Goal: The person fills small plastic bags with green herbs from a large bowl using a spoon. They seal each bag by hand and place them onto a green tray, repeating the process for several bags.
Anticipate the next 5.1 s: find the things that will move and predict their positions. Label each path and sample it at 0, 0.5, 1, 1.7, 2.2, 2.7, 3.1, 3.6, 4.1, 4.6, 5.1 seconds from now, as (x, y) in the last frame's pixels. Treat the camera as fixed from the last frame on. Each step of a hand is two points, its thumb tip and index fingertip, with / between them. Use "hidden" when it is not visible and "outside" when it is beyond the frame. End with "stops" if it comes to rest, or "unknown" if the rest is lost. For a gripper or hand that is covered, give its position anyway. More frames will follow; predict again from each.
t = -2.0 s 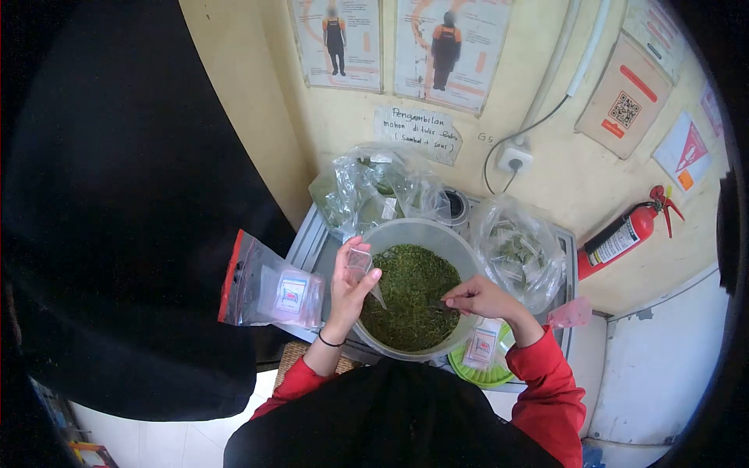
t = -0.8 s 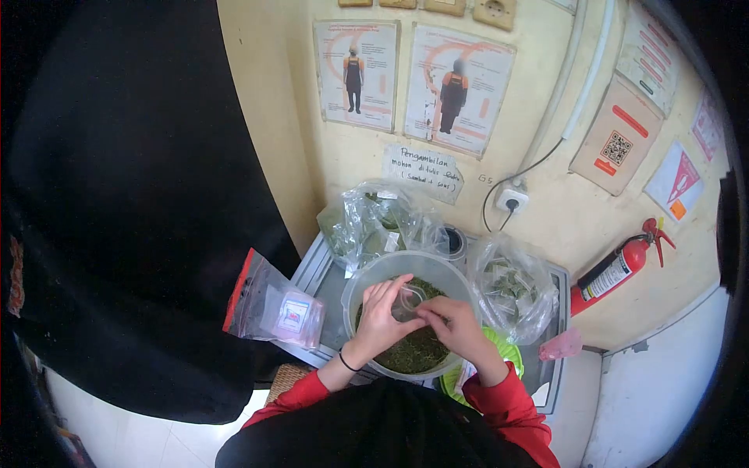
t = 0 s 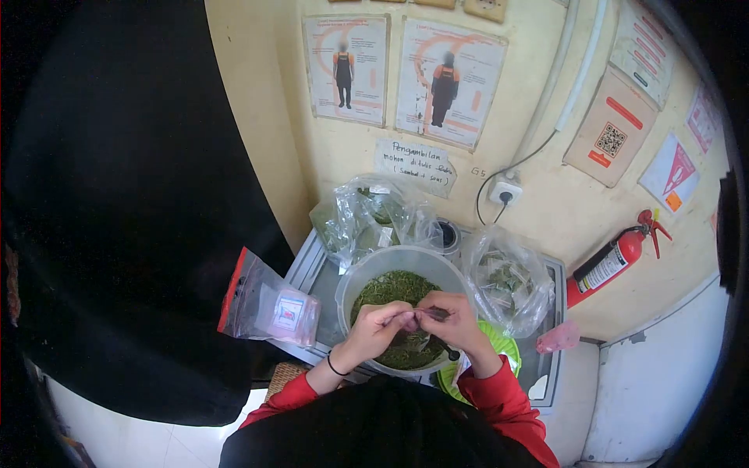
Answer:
black long-handled spoon: (438, 342) (438, 342) (438, 342) (438, 342) (438, 342) (438, 342) (438, 342) (421, 318) (453, 322) (433, 343) (448, 320)
small clear zip bag: (415, 325) (492, 285) hidden hidden hidden hidden hidden hidden hidden hidden hidden
small clear zip bag: hidden hidden (498, 367) (434, 311) (411, 312) (404, 318) (410, 315) (375, 300) (368, 298) (364, 295) (363, 293)
left hand: (408, 314)/(413, 312) (410, 306)/(400, 273) (411, 312)/(411, 291) (435, 325)/(434, 330) (423, 331)/(417, 331) (411, 330)/(399, 332) (405, 329)/(395, 325) (392, 307)/(376, 278) (388, 301)/(362, 272) (383, 298)/(351, 262) (381, 299)/(352, 262)
right hand: (419, 317)/(420, 313) (510, 292)/(514, 289) (492, 375)/(495, 372) (446, 329)/(451, 308) (419, 339)/(422, 332) (413, 336)/(423, 336) (419, 323)/(427, 317) (426, 327)/(431, 320) (447, 325)/(450, 326) (414, 353)/(415, 353) (445, 324)/(444, 317)

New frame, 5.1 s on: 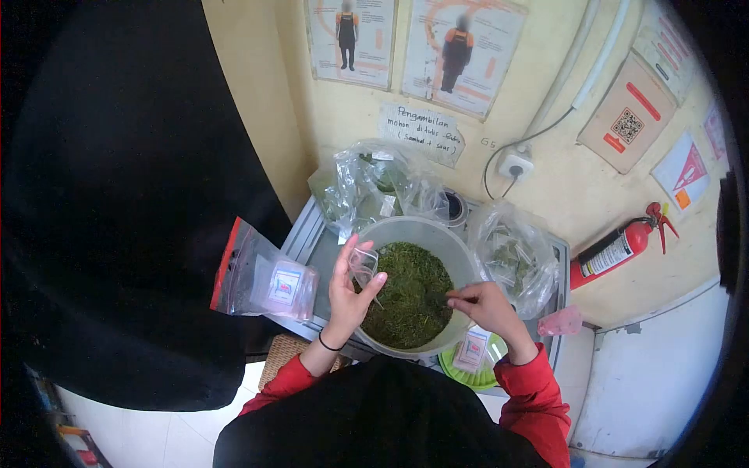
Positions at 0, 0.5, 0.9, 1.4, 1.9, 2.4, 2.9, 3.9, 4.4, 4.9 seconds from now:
black long-handled spoon: (454, 300) (453, 277) (463, 278) hidden hidden hidden (472, 305) stops
small clear zip bag: (365, 269) (395, 289) (393, 285) (423, 295) (423, 301) (423, 301) (426, 302) (442, 292) hidden hidden
small clear zip bag: hidden hidden hidden hidden hidden hidden hidden hidden (499, 354) (519, 340)
left hand: (385, 276)/(353, 235) (413, 298)/(396, 258) (414, 296)/(397, 255) (414, 291)/(412, 267) (412, 291)/(416, 289) (409, 287)/(413, 285) (410, 288)/(412, 287) (411, 280)/(413, 281) (404, 290)/(400, 267) (450, 330)/(453, 316)
right hand: (452, 304)/(450, 296) (459, 287)/(454, 275) (478, 292)/(475, 278) (439, 292)/(437, 282) (435, 298)/(432, 296) (436, 296)/(434, 295) (437, 297)/(437, 298) (470, 293)/(473, 290) (503, 348)/(507, 347) (520, 332)/(520, 327)

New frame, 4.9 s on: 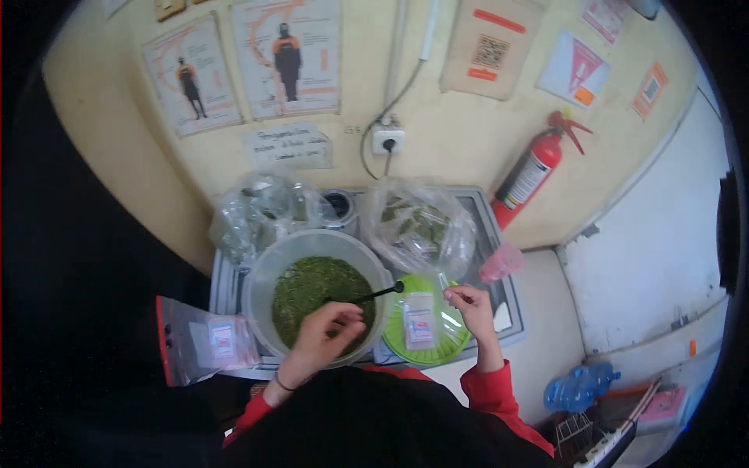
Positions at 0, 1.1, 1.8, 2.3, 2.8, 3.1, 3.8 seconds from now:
black long-handled spoon: (372, 295) (372, 295) (350, 314) (342, 305) (323, 283) (338, 275) hidden
small clear zip bag: (449, 304) (308, 305) (260, 305) (259, 305) (295, 309) (292, 303) (307, 304)
left hand: (359, 327)/(358, 312) (311, 319)/(298, 322) (279, 302)/(250, 278) (274, 304)/(236, 277) (311, 308)/(284, 279) (309, 309)/(278, 276) (297, 302)/(299, 286)
right hand: (446, 297)/(445, 292) (324, 308)/(330, 301) (334, 330)/(335, 328) (349, 311)/(346, 305) (344, 287)/(334, 278) (361, 287)/(351, 273) (321, 291)/(318, 290)

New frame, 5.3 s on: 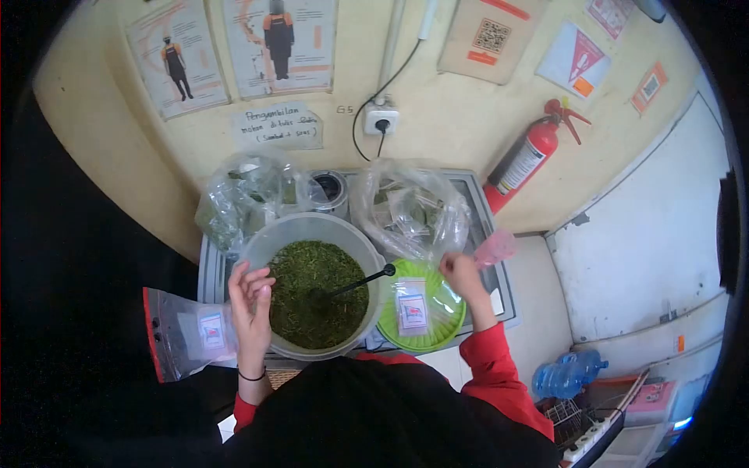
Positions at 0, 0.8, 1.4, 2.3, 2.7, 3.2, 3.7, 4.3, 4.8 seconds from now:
black long-handled spoon: (356, 283) (356, 283) (356, 283) (356, 283) (356, 283) (305, 312) (326, 309) (335, 304) (326, 253)
small clear zip bag: (442, 304) (331, 289) (288, 283) (310, 288) (305, 299) (249, 291) (243, 290) (246, 289) (284, 279)
left hand: (265, 287)/(248, 262) (338, 297)/(340, 298) (313, 299)/(306, 307) (312, 301)/(301, 314) (309, 306)/(292, 268) (265, 286)/(231, 263) (248, 288)/(210, 262) (254, 290)/(217, 263) (297, 289)/(268, 261)
right hand: (439, 273)/(442, 265) (343, 301)/(340, 284) (316, 306)/(325, 300) (323, 294)/(332, 288) (308, 297)/(312, 285) (317, 320)/(320, 318) (336, 311)/(331, 311) (338, 304)/(336, 300) (342, 260)/(336, 251)

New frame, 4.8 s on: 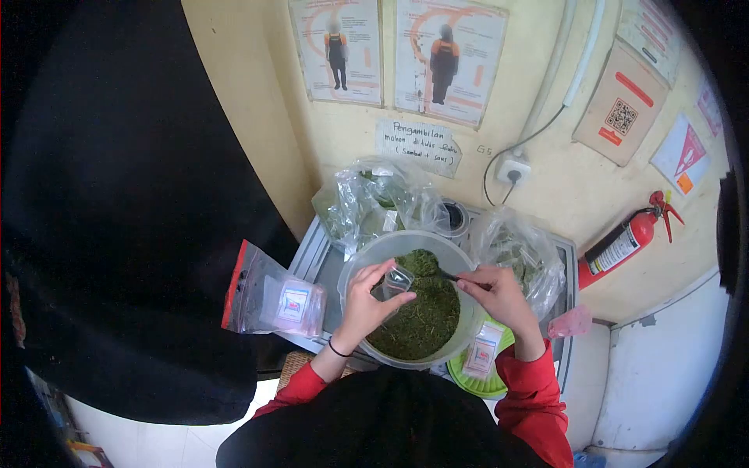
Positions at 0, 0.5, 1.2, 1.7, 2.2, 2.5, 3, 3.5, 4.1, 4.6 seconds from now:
black long-handled spoon: (446, 275) (461, 291) (413, 347) stops
small clear zip bag: (396, 284) (396, 285) (419, 310) (420, 312) (439, 299) hidden hidden hidden hidden hidden
small clear zip bag: hidden hidden hidden hidden hidden hidden (515, 338) (422, 297) (407, 302) (421, 307)
left hand: (410, 297)/(394, 264) (413, 299)/(391, 259) (406, 299)/(410, 294) (410, 302)/(412, 300) (409, 293)/(410, 279) (388, 284)/(378, 254) (431, 310)/(433, 298) (420, 298)/(423, 306) (427, 322)/(422, 322) (419, 314)/(412, 301)
right hand: (462, 286)/(459, 277) (472, 302)/(470, 284) (433, 309)/(431, 305) (432, 310)/(433, 304) (469, 301)/(471, 293) (533, 301)/(539, 295) (514, 342)/(521, 338) (432, 312)/(436, 297) (428, 329)/(431, 320) (429, 310)/(439, 304)

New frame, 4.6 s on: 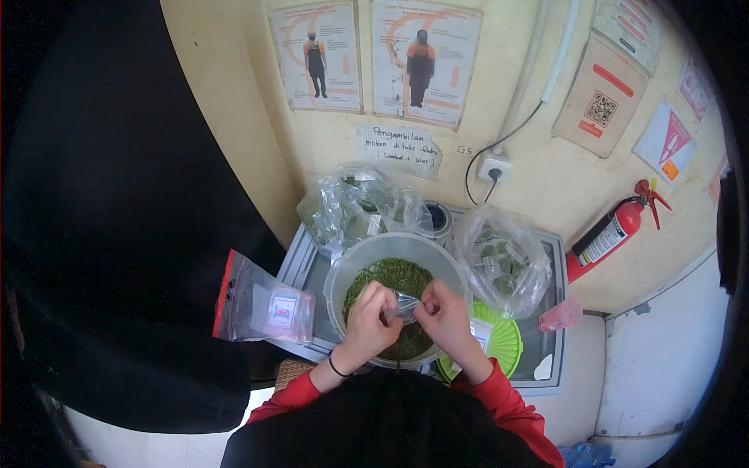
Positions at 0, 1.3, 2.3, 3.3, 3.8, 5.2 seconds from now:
black long-handled spoon: (398, 353) (419, 321) (439, 292) (443, 328) stops
small clear zip bag: (405, 307) (348, 283) (376, 291) (405, 312) (412, 311) hidden
left hand: (403, 314)/(395, 301) (362, 285)/(344, 251) (393, 302)/(375, 264) (389, 300)/(396, 301) (393, 299)/(399, 299) (483, 353)/(471, 316)
right hand: (414, 310)/(423, 303) (429, 323)/(424, 318) (457, 301)/(448, 285) (416, 307)/(417, 304) (430, 307)/(431, 304) (491, 329)/(493, 323)

